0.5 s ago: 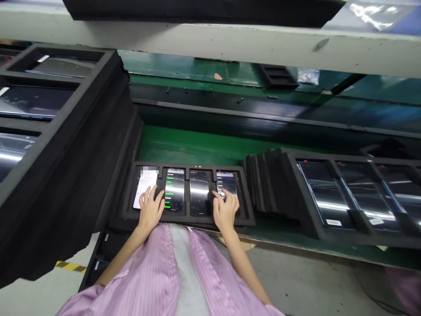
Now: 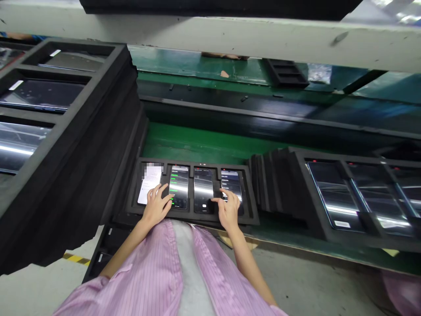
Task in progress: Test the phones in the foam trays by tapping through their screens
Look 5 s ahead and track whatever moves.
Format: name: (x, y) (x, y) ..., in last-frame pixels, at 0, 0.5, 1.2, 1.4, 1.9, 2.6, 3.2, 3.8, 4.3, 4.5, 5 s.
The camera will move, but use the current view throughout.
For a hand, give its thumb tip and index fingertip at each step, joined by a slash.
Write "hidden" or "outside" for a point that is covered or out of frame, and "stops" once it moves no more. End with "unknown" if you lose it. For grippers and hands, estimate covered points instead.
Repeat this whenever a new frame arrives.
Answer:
left hand: (169, 200)/(173, 196) (166, 196)/(167, 186) (166, 196)/(168, 188) (166, 196)/(167, 188) (166, 195)/(167, 189) (146, 193)/(147, 185) (149, 193)/(135, 179) (149, 191)/(135, 178) (147, 191)/(135, 178) stops
right hand: (220, 200)/(211, 201) (217, 198)/(214, 191) (195, 186)/(211, 177) (206, 187)/(216, 178) (233, 189)/(232, 182) (228, 199)/(224, 192) (230, 199)/(226, 193) (206, 213)/(200, 207) (208, 207)/(201, 202) (206, 208)/(199, 204) (205, 209)/(198, 209)

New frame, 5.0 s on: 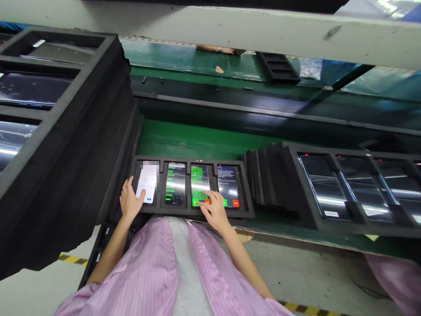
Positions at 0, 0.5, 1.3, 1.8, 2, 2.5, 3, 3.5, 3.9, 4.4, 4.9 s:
left hand: (142, 189)/(132, 177) (142, 189)/(131, 177) (141, 189)/(131, 178) (141, 189)/(131, 177) (166, 194)/(167, 183) (192, 195)/(194, 188) (193, 196)/(193, 188) (196, 208)/(196, 196) (194, 206)/(195, 195) (194, 205)/(196, 196) (191, 205)/(195, 201)
right hand: (202, 205)/(196, 206) (207, 205)/(198, 210) (207, 200)/(199, 200) (208, 198)/(199, 200) (211, 197)/(201, 201) (208, 190)/(203, 185) (205, 196)/(201, 188) (213, 199)/(205, 193) (208, 199)/(203, 190) (214, 200)/(205, 197) (215, 200)/(206, 199)

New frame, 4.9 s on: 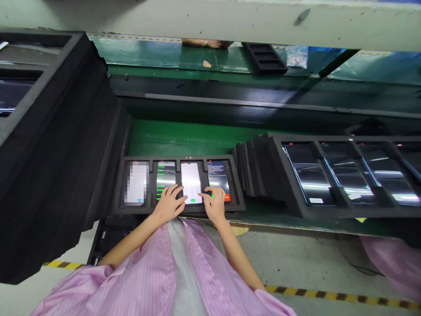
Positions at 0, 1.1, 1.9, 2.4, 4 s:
right hand: (206, 196)/(197, 196) (206, 196)/(198, 198) (204, 196)/(196, 194) (206, 196)/(197, 196) (197, 184)/(194, 179)

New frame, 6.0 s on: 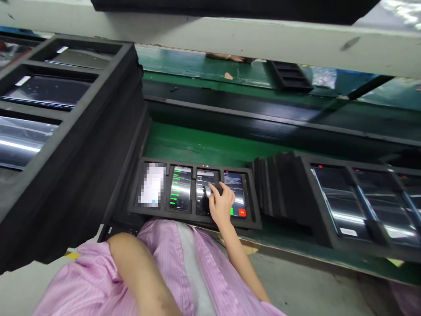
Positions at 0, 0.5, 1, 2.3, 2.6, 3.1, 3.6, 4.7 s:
right hand: (214, 195)/(209, 186) (197, 201)/(191, 193) (196, 202)/(191, 194) (220, 202)/(210, 203) (215, 198)/(207, 198) (214, 199)/(207, 196) (212, 199)/(207, 195) (232, 206)/(251, 193)

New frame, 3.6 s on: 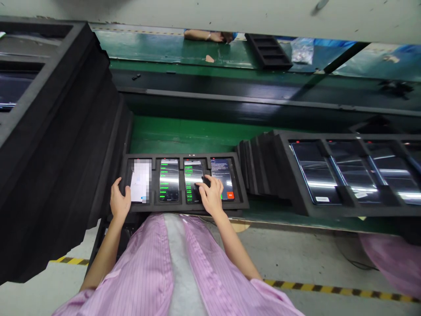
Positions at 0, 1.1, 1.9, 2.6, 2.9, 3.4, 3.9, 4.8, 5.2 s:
right hand: (201, 187)/(196, 184) (220, 191)/(236, 176) (232, 190)/(239, 181) (225, 185)/(222, 177) (226, 182)/(229, 173) (219, 197)/(225, 177) (227, 191)/(226, 185) (223, 189)/(221, 181) (221, 194)/(230, 180)

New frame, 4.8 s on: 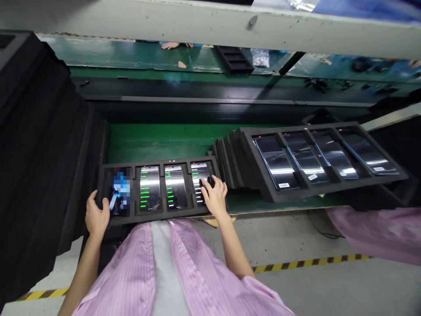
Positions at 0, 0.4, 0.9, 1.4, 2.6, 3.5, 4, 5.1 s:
left hand: (105, 198)/(96, 190) (105, 198)/(96, 190) (105, 198)/(96, 190) (106, 198)/(96, 189) (106, 198)/(96, 189) (106, 198)/(97, 190) (105, 199)/(98, 191) (110, 209)/(100, 189)
right hand: (204, 188)/(201, 181) (202, 194)/(209, 179) (209, 191)/(207, 184) (210, 192)/(203, 189) (208, 194)/(202, 193) (208, 191)/(204, 184) (209, 191)/(206, 185) (209, 191)/(208, 183)

